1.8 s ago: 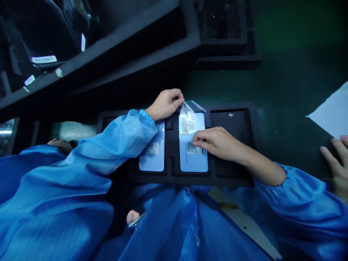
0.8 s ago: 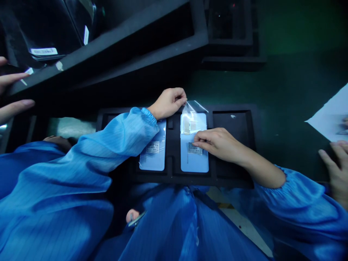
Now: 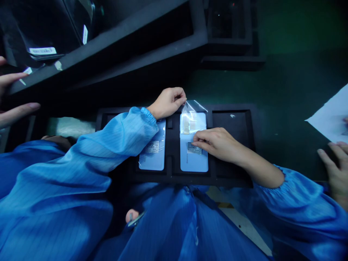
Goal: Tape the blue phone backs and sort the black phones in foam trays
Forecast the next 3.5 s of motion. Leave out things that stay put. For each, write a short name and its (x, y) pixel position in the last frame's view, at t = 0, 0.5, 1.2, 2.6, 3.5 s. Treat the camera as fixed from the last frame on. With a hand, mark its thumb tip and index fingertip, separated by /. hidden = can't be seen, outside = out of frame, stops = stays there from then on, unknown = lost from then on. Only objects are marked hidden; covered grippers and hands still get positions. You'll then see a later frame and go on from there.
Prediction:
right hand: (193, 143)/(197, 146) (193, 143)/(196, 146) (194, 142)/(197, 144) (262, 114)/(256, 109) (214, 144)/(210, 130)

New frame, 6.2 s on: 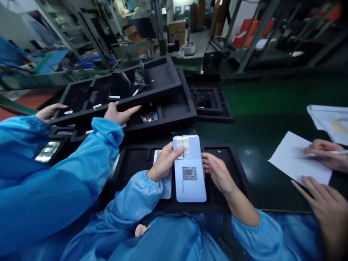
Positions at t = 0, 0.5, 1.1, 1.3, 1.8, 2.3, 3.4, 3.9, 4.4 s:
blue phone with taped back, label and clear film: (189, 168) (182, 163) (171, 146) (168, 144) (164, 141) (166, 138) hidden (166, 139) (166, 140)
left hand: (185, 148)/(185, 146) (176, 140)/(179, 137) (162, 120)/(190, 110) (159, 118)/(185, 109) (153, 113)/(179, 106) (156, 114)/(180, 107) unknown
right hand: (207, 158)/(196, 158) (186, 196)/(190, 167) (165, 175)/(184, 147) (156, 176)/(179, 147) (152, 168)/(177, 143) (156, 166)/(176, 143) (69, 207)/(96, 139) unknown

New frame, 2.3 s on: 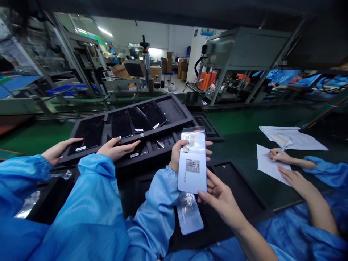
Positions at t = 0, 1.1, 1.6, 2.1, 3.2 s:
blue phone with taped back, label and clear film: (192, 162) hidden (194, 162) (195, 163) (199, 164)
right hand: (200, 189)/(202, 164) (180, 247)/(198, 167) unknown

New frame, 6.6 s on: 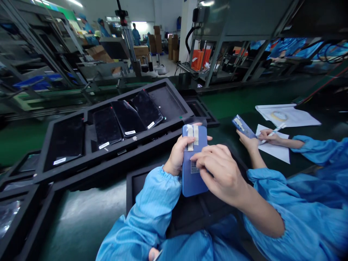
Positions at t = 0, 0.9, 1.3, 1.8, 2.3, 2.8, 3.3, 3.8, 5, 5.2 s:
left hand: (194, 138)/(205, 131) (196, 138)/(211, 139) (196, 139)/(211, 137) (192, 136)/(210, 137) (193, 137)/(206, 136) (194, 137)/(194, 139) (194, 137)/(192, 140) (194, 137)/(193, 140) (192, 136)/(201, 136) (193, 136)/(197, 134)
right hand: (204, 162)/(201, 169) (201, 163)/(198, 167) (200, 162)/(198, 167) (200, 163)/(192, 161) (198, 162)/(192, 163) (196, 160)/(191, 162) (195, 160)/(191, 162) (195, 160)/(191, 161) (199, 159)/(192, 161) (199, 158)/(192, 162)

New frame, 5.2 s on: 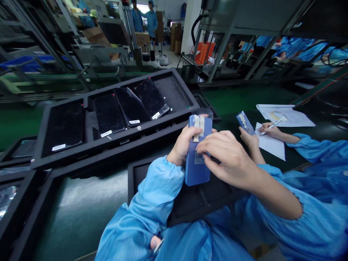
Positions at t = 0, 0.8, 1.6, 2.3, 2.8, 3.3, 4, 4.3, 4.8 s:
left hand: (202, 128)/(206, 127) (202, 129)/(199, 135) (202, 129)/(200, 133) (200, 128)/(212, 129) (200, 128)/(205, 130) (202, 129)/(201, 132) (201, 129)/(203, 130) (201, 128)/(199, 133) (202, 129)/(200, 133)
right hand: (208, 151)/(200, 154) (204, 150)/(198, 152) (202, 152)/(198, 153) (204, 158)/(198, 160) (206, 152)/(198, 151) stops

